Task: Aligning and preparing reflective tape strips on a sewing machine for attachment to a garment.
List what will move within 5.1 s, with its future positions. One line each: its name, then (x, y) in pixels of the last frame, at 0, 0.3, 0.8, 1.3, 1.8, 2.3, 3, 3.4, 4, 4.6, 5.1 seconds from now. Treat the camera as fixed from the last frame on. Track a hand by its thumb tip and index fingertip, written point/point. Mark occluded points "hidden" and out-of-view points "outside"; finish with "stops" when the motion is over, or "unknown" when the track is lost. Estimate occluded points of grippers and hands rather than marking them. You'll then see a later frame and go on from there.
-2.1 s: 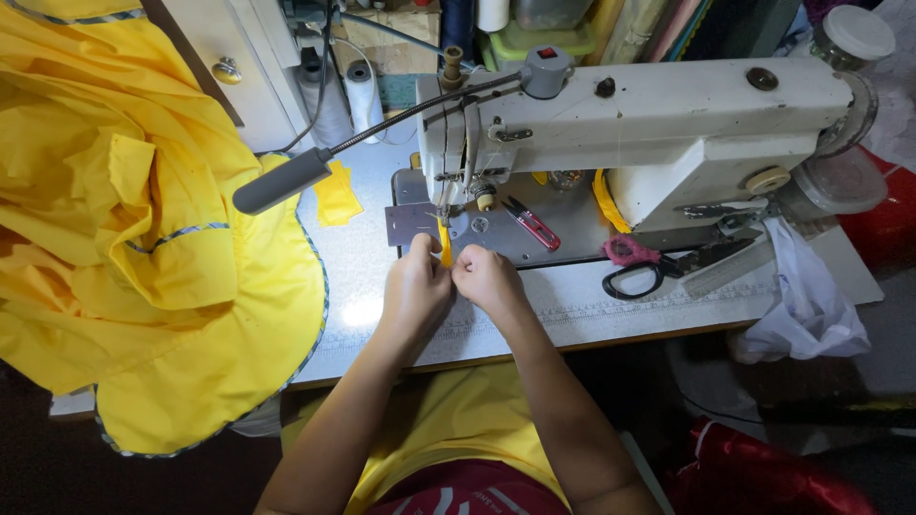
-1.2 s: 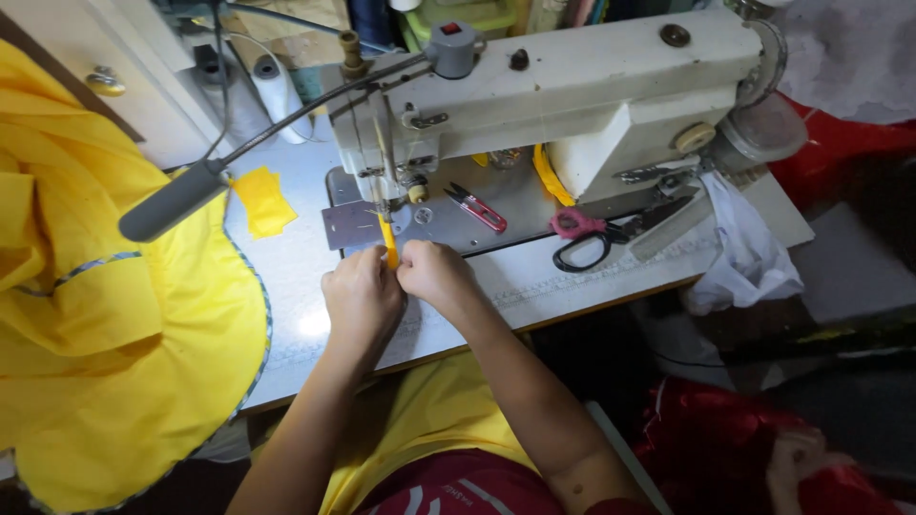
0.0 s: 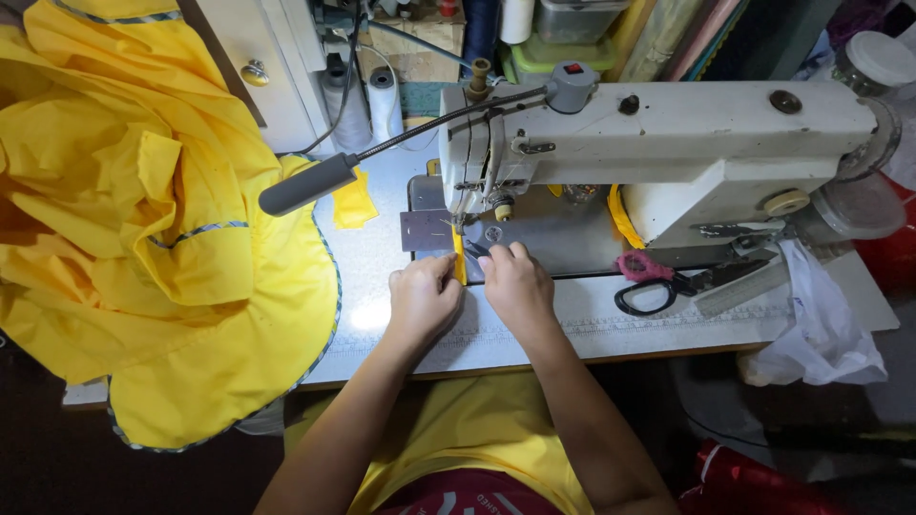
red thread snips: (478, 252) (475, 256) (472, 268) (478, 281) (566, 279) stops
left hand: (451, 282)/(458, 260) (452, 283)/(459, 260) (453, 282)/(463, 264) (452, 283)/(458, 271) (452, 253)/(458, 249) (456, 257)/(462, 248) (446, 253)/(442, 248) (454, 260)/(455, 251) (452, 264)/(453, 259) (452, 269)/(450, 273) (448, 272)/(450, 275)
right hand: (483, 262)/(493, 259) (480, 261)/(492, 271) (473, 268)/(483, 278) (487, 283)/(490, 283) (489, 276)/(501, 268) (463, 275)/(471, 277) (468, 282)/(470, 279) (482, 268)/(467, 261) (482, 274)/(465, 269) (494, 282)/(467, 277) (489, 282)/(465, 278)

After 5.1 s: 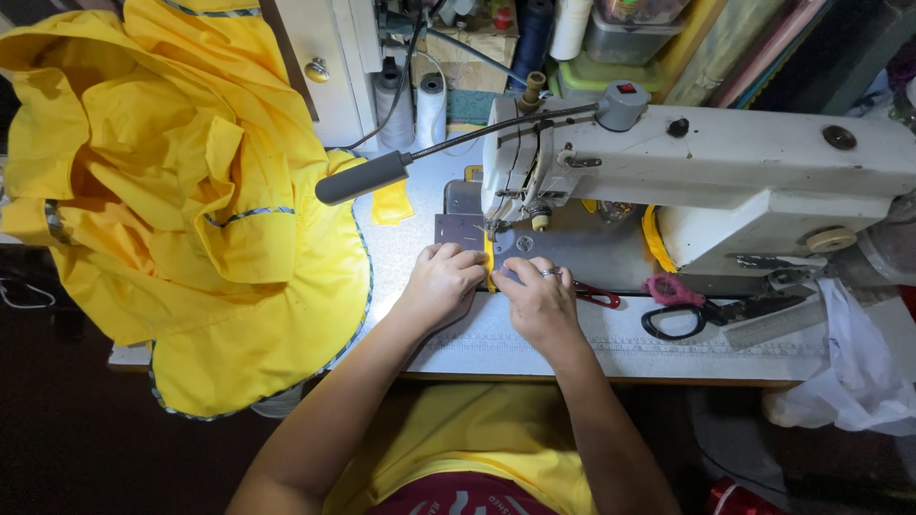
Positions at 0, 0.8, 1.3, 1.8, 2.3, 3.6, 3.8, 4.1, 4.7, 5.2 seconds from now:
left hand: (479, 275)/(481, 278) (480, 277)/(482, 273) (482, 279)/(484, 271) (483, 286)/(485, 267) (485, 279)/(485, 260) (483, 260)/(486, 255) (483, 263)/(487, 259) (482, 266)/(490, 263) (485, 273)/(488, 269) (480, 280)/(487, 270)
right hand: (519, 288)/(495, 282) (517, 287)/(496, 286) (518, 286)/(498, 286) (516, 285)/(496, 283) (516, 275)/(498, 276) (516, 270)/(500, 267) (517, 274)/(496, 268) (518, 274)/(499, 273) (525, 267)/(508, 273) (515, 277)/(497, 277)

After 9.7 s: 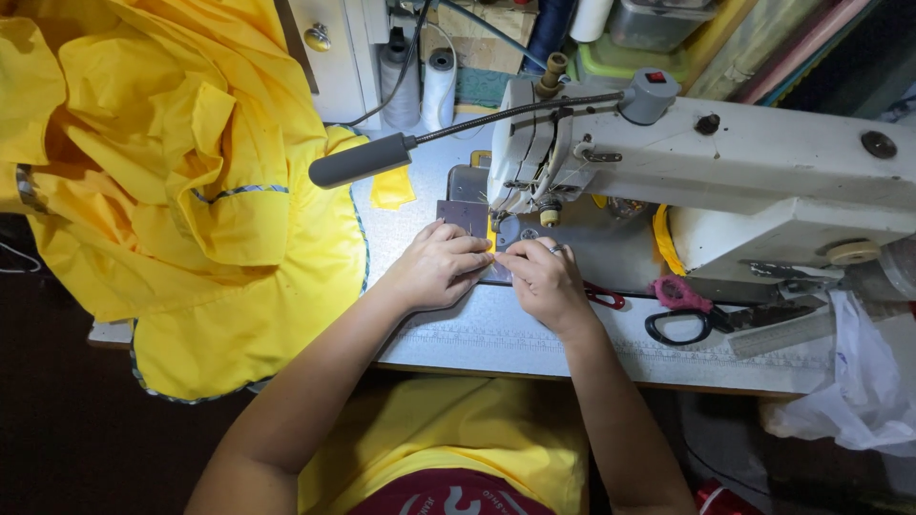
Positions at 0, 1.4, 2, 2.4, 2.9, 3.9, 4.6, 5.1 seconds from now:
left hand: (478, 278)/(488, 262) (489, 290)/(488, 262) (491, 286)/(487, 260) (491, 280)/(486, 254) (489, 268)/(485, 244) (489, 255)/(488, 233) (497, 195)/(503, 183) (486, 205)/(490, 206)

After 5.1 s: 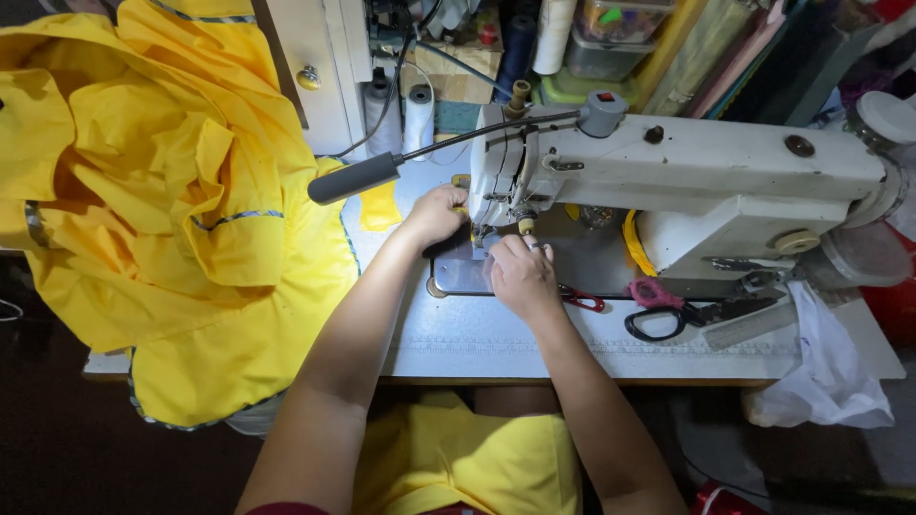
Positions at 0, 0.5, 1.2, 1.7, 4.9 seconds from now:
narrow yellow fabric strip: (471, 229) (459, 231) (451, 247) (449, 249) (471, 264)
sewing machine handwheel: (884, 193) (884, 193) (884, 193) (884, 193) (854, 193)
left hand: (467, 214)/(470, 214) (446, 223)/(447, 230) (431, 249)/(431, 252) (435, 221)/(443, 219) (472, 266)/(471, 253)
right hand: (500, 263)/(493, 258) (504, 261)/(496, 259) (493, 253)/(477, 245) (492, 254)/(474, 245) (842, 191)/(825, 183)

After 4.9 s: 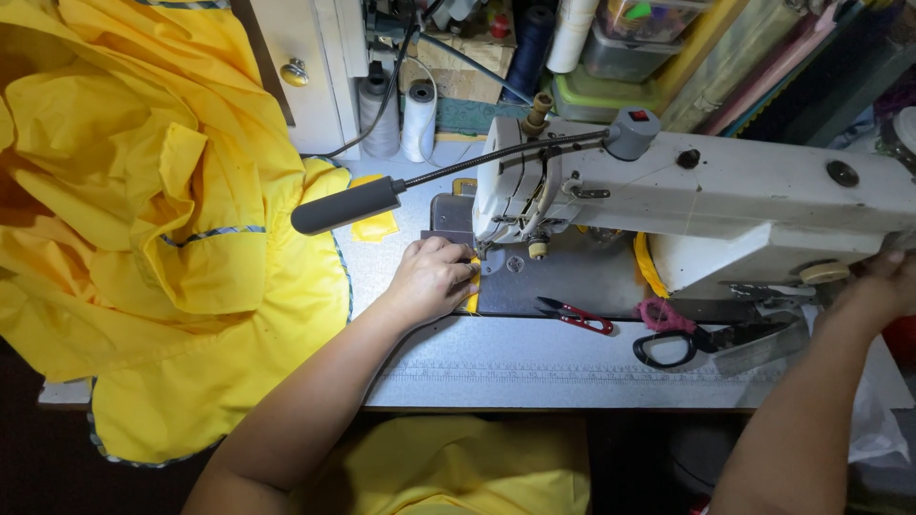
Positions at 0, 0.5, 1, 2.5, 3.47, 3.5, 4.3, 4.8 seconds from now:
narrow yellow fabric strip: (474, 288) (474, 285) (476, 287) (476, 282) (477, 277) (477, 277) (475, 260) (476, 259)
left hand: (475, 291)/(474, 275) (474, 290)/(474, 274) (475, 292)/(473, 277) (464, 296)/(467, 283) (469, 294)/(468, 276) (468, 293)/(467, 274) (470, 229)/(471, 228) (470, 224)/(470, 222)

